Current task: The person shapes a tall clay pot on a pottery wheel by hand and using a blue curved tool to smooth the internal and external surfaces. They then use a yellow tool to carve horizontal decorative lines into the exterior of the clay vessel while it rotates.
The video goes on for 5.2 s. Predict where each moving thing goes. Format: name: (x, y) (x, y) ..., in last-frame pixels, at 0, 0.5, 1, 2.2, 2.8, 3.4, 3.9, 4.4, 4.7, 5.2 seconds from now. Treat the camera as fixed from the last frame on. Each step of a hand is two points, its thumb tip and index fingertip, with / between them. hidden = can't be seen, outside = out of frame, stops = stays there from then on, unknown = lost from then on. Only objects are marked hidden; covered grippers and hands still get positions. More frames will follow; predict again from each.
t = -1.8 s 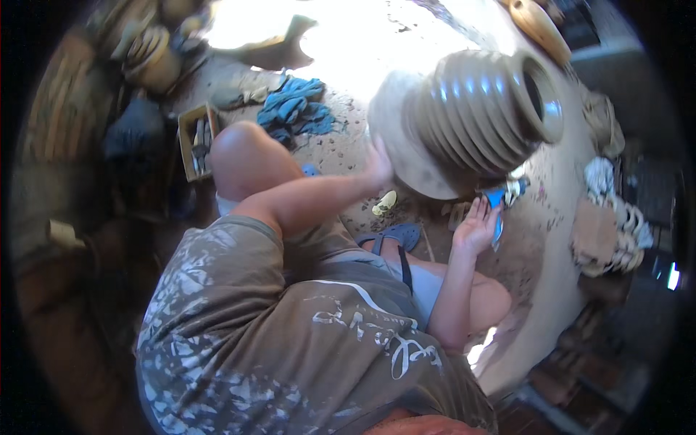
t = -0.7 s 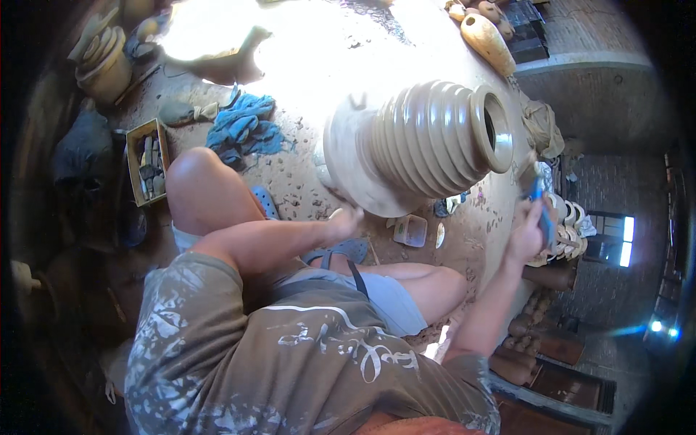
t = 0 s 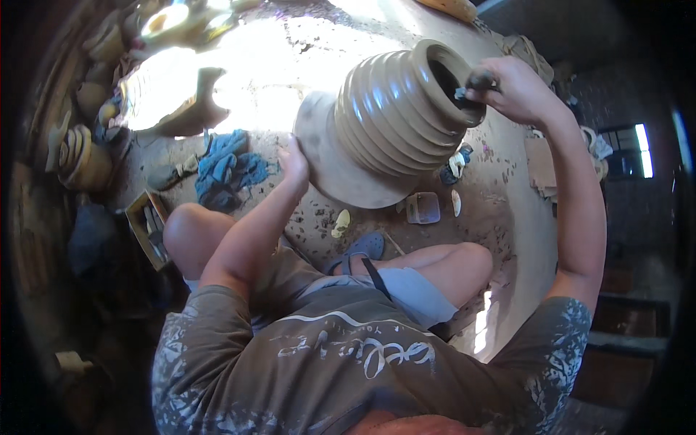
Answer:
ribbed clay pot: (405, 109) (389, 109) (346, 96) (339, 96) (358, 104) (357, 113) (359, 116) stops
round pottery wheel: (344, 159) (342, 158) (325, 169) (323, 174) (329, 169) (330, 173) (333, 177) (329, 179) stops
blue-handled brush: (473, 89) (548, 147) (448, 263) hidden hidden hidden hidden hidden hidden hidden
blue curved rib tool: hidden hidden hidden (436, 235) (455, 78) (405, 78) (403, 77) (404, 75) stops
left hand: (291, 134)/(286, 145) (322, 177)/(290, 163) (298, 159)/(269, 145) (289, 169)/(283, 184) (281, 144)/(278, 152) (309, 187)/(310, 196) (317, 192)/(315, 200) (314, 194)/(311, 204) (279, 151)/(278, 158) (282, 147)/(283, 153)
right hand: (474, 92)/(478, 86) (551, 145)/(549, 149) (454, 258)/(450, 261) (431, 237)/(430, 239) (463, 87)/(457, 81) (413, 87)/(399, 77) (411, 85)/(399, 70) (413, 82)/(399, 70) (412, 85)/(399, 72) (416, 88)/(404, 76)

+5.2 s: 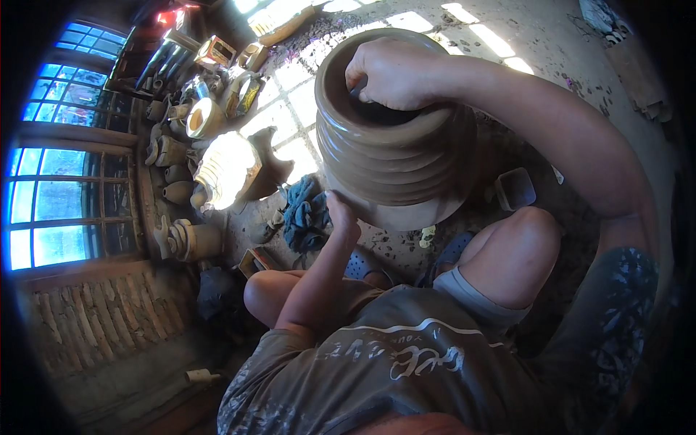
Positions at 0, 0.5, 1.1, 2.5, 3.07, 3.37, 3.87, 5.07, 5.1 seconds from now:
blue curved rib tool: (358, 88) (352, 95) (349, 97) (343, 99) (349, 93) (353, 94) (350, 95) hidden hidden
left hand: (328, 188)/(341, 186) (319, 186)/(336, 187) (345, 203)/(358, 204) (316, 189)/(331, 187) (333, 196)/(348, 199) (344, 201)/(358, 203) (346, 200)/(356, 203) (285, 162)/(287, 158) (263, 153)/(268, 148)
right hand: (371, 96)/(355, 90) (365, 101)/(348, 96) (363, 100)/(346, 96) (356, 102)/(339, 96) (366, 99)/(349, 94) (368, 99)/(353, 95) (364, 103)/(346, 98) (472, 149)/(473, 150) (469, 158)/(469, 158)

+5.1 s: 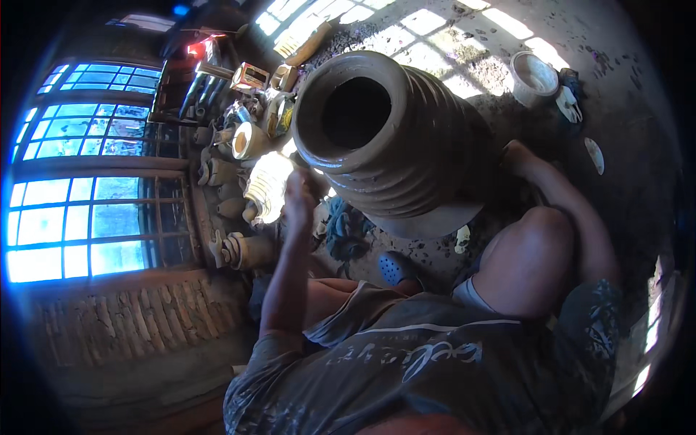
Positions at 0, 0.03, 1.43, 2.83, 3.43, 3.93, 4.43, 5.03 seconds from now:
ribbed clay pot: (383, 136) (383, 136) (383, 136) (412, 118) (415, 121) (416, 127) stops
round pottery wheel: (424, 201) (424, 201) (424, 201) (426, 184) (425, 188) (422, 196) (425, 196) (430, 196)
blue curved rib tool: hidden hidden hidden (390, 25) (332, 100) (334, 111) (328, 124) (330, 124)
left hand: (312, 180)/(316, 175) (288, 175)/(295, 169) (325, 214)/(327, 207) (361, 194)/(377, 195) (362, 199)/(377, 200) (361, 195)/(382, 195) (365, 199)/(384, 198) (360, 193)/(379, 192)
right hand: (500, 146)/(503, 147) (498, 156)/(499, 156) (551, 181)/(552, 182) (390, 39)/(385, 30) (335, 101)/(335, 94) (342, 113)/(327, 105) (335, 131)/(322, 124) (341, 131)/(333, 127)

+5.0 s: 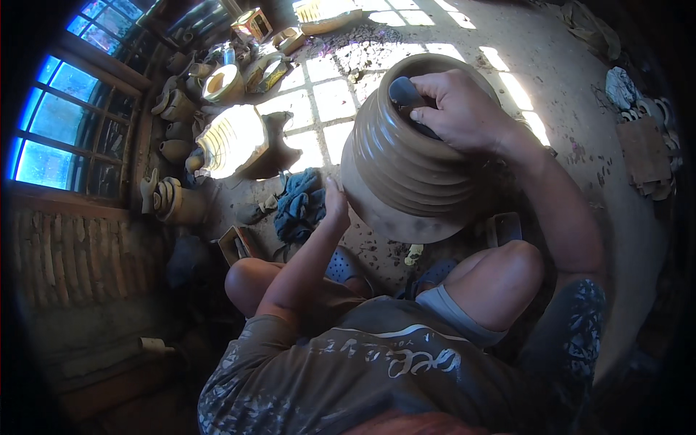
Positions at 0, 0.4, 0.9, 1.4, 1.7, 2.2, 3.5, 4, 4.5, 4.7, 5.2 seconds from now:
blue curved rib tool: (408, 98) (399, 96) (402, 98) (398, 99) (399, 99) (404, 97) (487, 51) (403, 77) (411, 92) (414, 96) (417, 104)
left hand: (333, 179)/(346, 185) (341, 195)/(352, 202) (341, 191)/(349, 195) (336, 189)/(346, 192) (366, 221)/(375, 232) (359, 206)/(365, 215) (372, 217)/(374, 223) (373, 218)/(383, 225) (359, 204)/(372, 209) (358, 205)/(367, 210) (368, 212)/(378, 221)
right hand: (418, 110)/(405, 102) (416, 110)/(401, 102) (421, 117)/(411, 108) (424, 114)/(411, 106) (427, 114)/(412, 108) (430, 113)/(412, 104) (482, 56)/(482, 58) (408, 89)/(409, 82) (423, 104)/(422, 102) (426, 101)/(427, 101) (433, 115)/(426, 111)

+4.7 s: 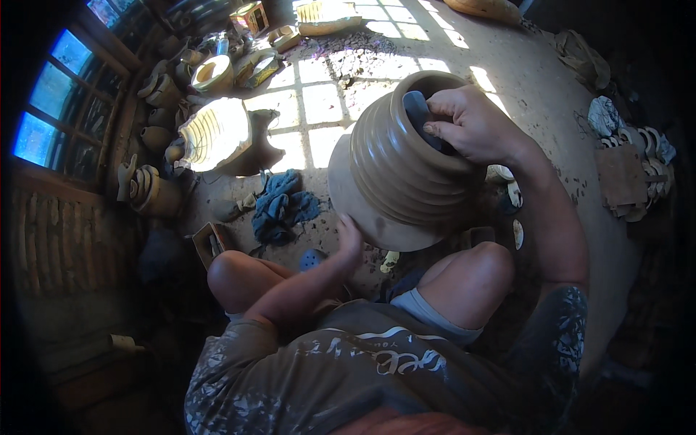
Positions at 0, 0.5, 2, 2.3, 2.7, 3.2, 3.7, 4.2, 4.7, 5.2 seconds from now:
ribbed clay pot: (418, 151) (417, 154) (400, 154) stops
round pottery wheel: (386, 209) (387, 213) (377, 217) (378, 214) (375, 214) (378, 218) stops
blue curved rib tool: (421, 115) (423, 124) (413, 131) (417, 130) (420, 132) (421, 136) stops
left hand: (341, 210)/(348, 215) (351, 218)/(358, 228) (354, 228)/(359, 238) (322, 187)/(331, 197) (310, 172)/(324, 181) (321, 182)/(327, 188) (328, 193)/(328, 203) stops
right hand: (432, 122)/(433, 122) (437, 137)/(430, 131) (434, 145)/(429, 139) (438, 140)/(433, 133) (438, 143)/(439, 135) (440, 146)/(440, 139) (447, 147)/(441, 141) (448, 148)/(439, 141) (454, 147)/(443, 140) (455, 147)/(442, 142)

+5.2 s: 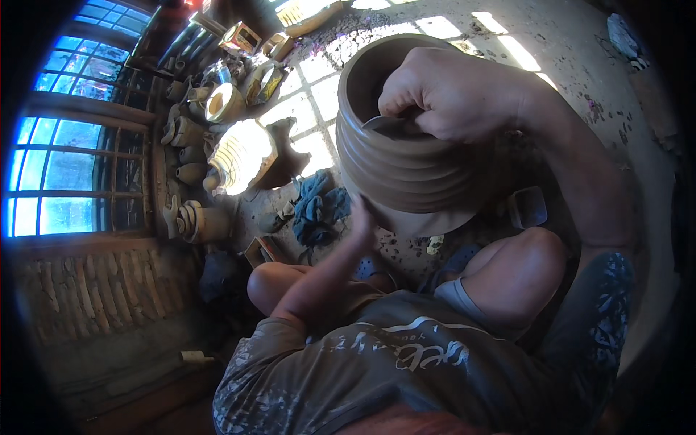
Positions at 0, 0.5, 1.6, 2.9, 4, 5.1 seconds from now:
ribbed clay pot: (413, 130) (409, 130) (450, 114) (450, 118) (440, 117) (439, 116)
round pottery wheel: (410, 204) (410, 204) (420, 183) (408, 186) (403, 187) (402, 187)
blue curved rib tool: (384, 123) (389, 130) (448, 28) (450, 107) (439, 110) (435, 95)
left hand: (354, 190)/(361, 195) (345, 179)/(342, 181) (355, 156)/(367, 163) (359, 182)/(366, 184) (397, 215)/(408, 213) (404, 216)/(412, 217)
right hand: (427, 119)/(409, 118) (432, 119)/(408, 121) (472, 31)/(452, 18) (442, 104)/(447, 105) (424, 106)/(430, 106) (416, 96)/(419, 101)

